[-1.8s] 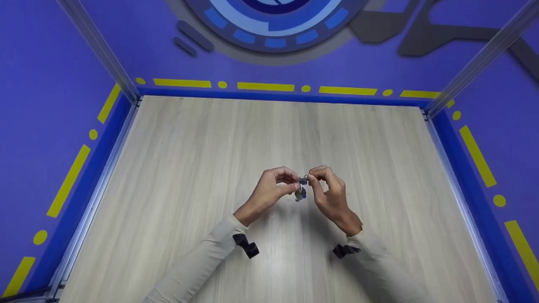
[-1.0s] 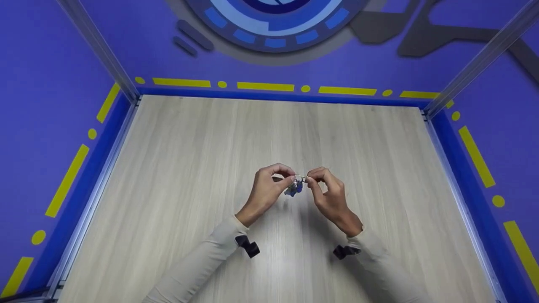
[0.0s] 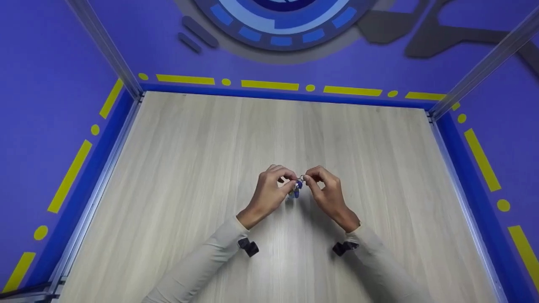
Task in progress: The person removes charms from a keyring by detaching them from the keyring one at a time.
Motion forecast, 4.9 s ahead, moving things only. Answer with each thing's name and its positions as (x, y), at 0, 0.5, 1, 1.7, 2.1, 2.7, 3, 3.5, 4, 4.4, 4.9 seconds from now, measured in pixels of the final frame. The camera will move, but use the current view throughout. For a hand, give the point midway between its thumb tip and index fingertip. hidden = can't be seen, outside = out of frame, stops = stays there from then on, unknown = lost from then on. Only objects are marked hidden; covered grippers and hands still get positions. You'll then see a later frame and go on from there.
blue elephant charm: (299, 183) (295, 169) (295, 166) stops
right hand: (307, 180) (304, 166) (303, 156) (306, 160) (310, 166) (303, 186) (302, 187) (300, 191) (303, 194) (308, 191) (309, 186)

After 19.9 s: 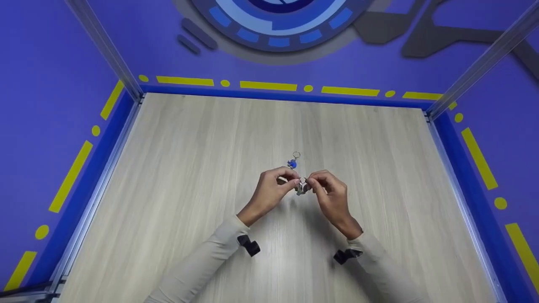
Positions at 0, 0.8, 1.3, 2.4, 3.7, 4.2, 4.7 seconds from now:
blue elephant charm: (307, 187) (306, 188) (308, 187) (311, 176) (311, 172) stops
right hand: (312, 184) (310, 185) (314, 184) (316, 166) (317, 161) (312, 176) (305, 191)

